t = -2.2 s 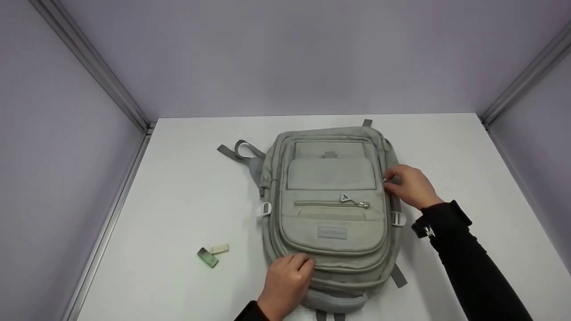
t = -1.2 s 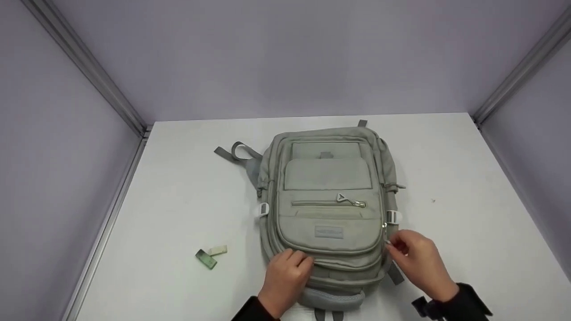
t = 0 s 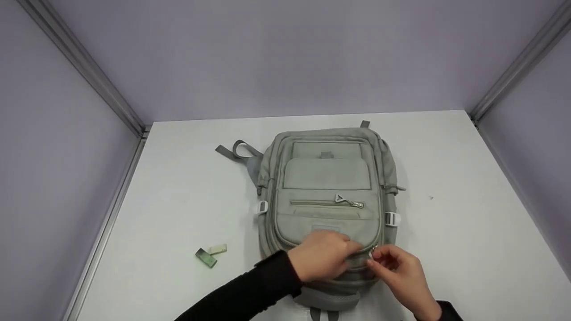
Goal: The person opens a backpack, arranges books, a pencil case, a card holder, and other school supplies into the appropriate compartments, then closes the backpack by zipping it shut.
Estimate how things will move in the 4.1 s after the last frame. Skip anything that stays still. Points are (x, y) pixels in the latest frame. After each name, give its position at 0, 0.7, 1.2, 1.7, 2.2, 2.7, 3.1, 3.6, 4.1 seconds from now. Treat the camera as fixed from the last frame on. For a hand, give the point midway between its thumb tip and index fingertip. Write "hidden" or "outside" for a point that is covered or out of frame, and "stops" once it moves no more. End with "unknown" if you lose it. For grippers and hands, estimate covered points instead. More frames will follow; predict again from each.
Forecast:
left hand: (352, 254) (366, 256) (363, 257) (322, 262) (269, 251) (257, 235) (266, 234) (268, 237) unknown
right hand: (368, 256) (382, 241) (376, 228) (382, 222) (382, 224) (381, 227) (340, 247) (335, 242) unknown

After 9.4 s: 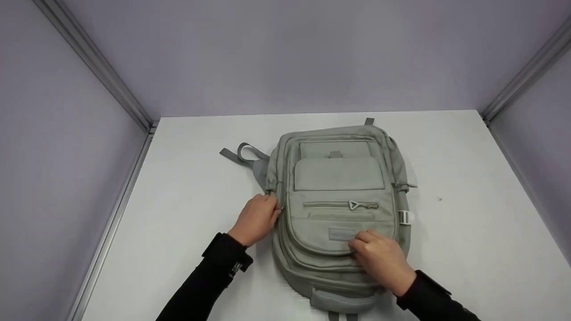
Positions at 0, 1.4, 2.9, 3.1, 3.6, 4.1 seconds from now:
left hand: (280, 209) (333, 264) (314, 244) (312, 243) (317, 245) unknown
right hand: (354, 244) (353, 244) (383, 252) (404, 242) (406, 237) unknown

